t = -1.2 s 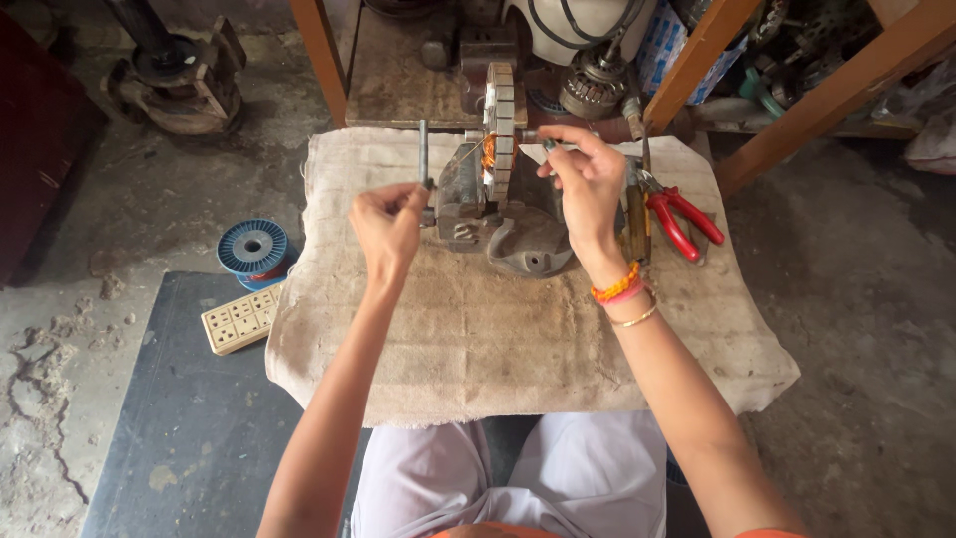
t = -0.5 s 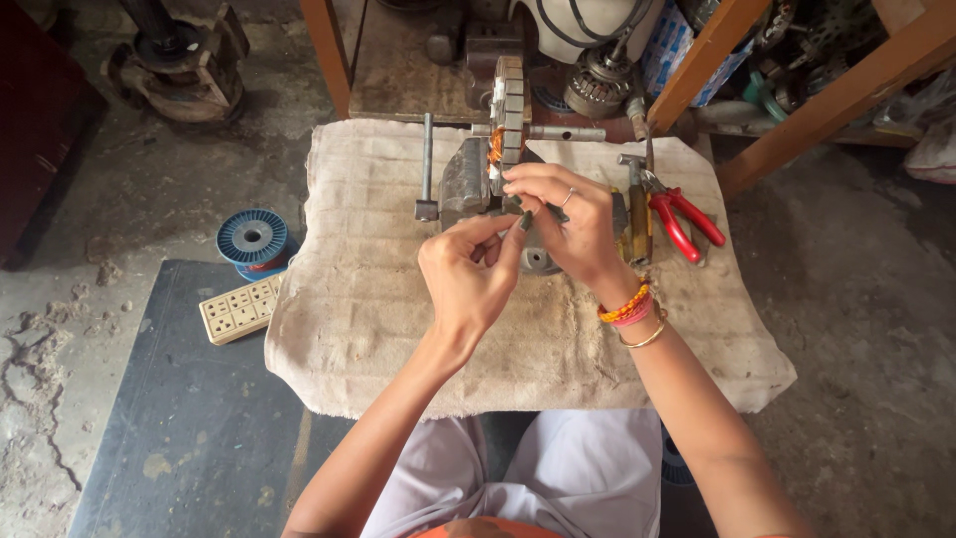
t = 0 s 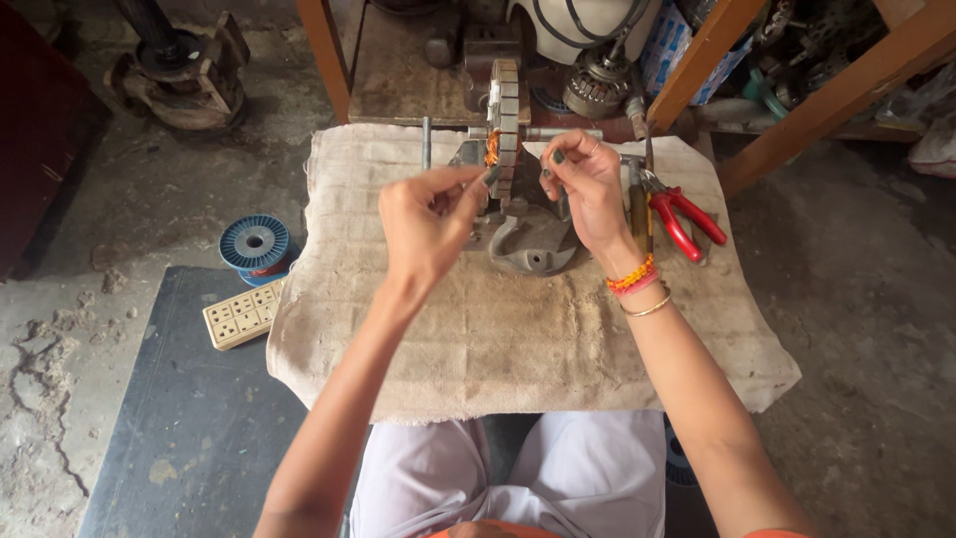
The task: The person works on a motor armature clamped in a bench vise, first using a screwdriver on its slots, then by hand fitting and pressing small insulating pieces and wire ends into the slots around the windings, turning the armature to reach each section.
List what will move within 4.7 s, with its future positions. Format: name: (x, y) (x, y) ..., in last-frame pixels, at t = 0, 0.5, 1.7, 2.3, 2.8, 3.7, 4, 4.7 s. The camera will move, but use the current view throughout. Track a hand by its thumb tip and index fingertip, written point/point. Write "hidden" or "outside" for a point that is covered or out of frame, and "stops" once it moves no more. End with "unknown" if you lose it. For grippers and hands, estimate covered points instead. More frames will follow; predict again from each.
thin copper wire strand: (515, 161) (500, 135) (477, 216) (507, 196) (505, 142) (487, 143) (472, 188) (493, 219)
left hand: (475, 180)/(479, 167) (461, 144)/(462, 131) (452, 245)/(457, 241) (482, 227)/(483, 211) (460, 159)/(462, 150) (440, 164)/(443, 157) (439, 218)/(447, 218) (490, 247)/(492, 237)
right hand: (556, 151)/(552, 157) (545, 143)/(537, 140) (515, 209)/(498, 195) (533, 181)/(525, 186) (547, 145)/(538, 161) (527, 148)/(525, 144) (549, 178)/(540, 163) (501, 221)/(488, 203)

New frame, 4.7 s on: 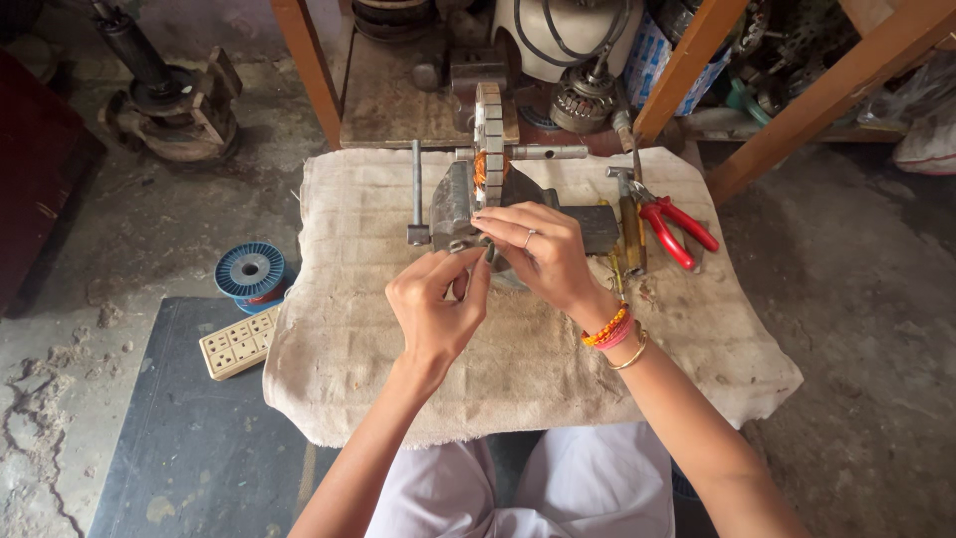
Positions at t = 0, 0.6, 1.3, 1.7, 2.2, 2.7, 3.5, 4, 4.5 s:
thin copper wire strand: (482, 233) (482, 234) (486, 226) (487, 225) (496, 211) (487, 227) (502, 202) (503, 175) (479, 159)
left hand: (481, 262)/(482, 252) (479, 261)/(480, 251) (474, 254)/(475, 244) (472, 249)/(472, 241) (463, 229)/(467, 222) (478, 210)/(474, 199) (467, 182)/(464, 175) (458, 191)/(457, 184) (442, 180)/(444, 173)
right hand: (491, 235)/(476, 218) (493, 236)/(477, 219) (506, 228)/(494, 217) (505, 233)/(493, 228) (515, 240)/(503, 234) (503, 255)/(490, 248) (531, 205)/(523, 200) (542, 168)/(530, 170) (534, 166)/(523, 167)

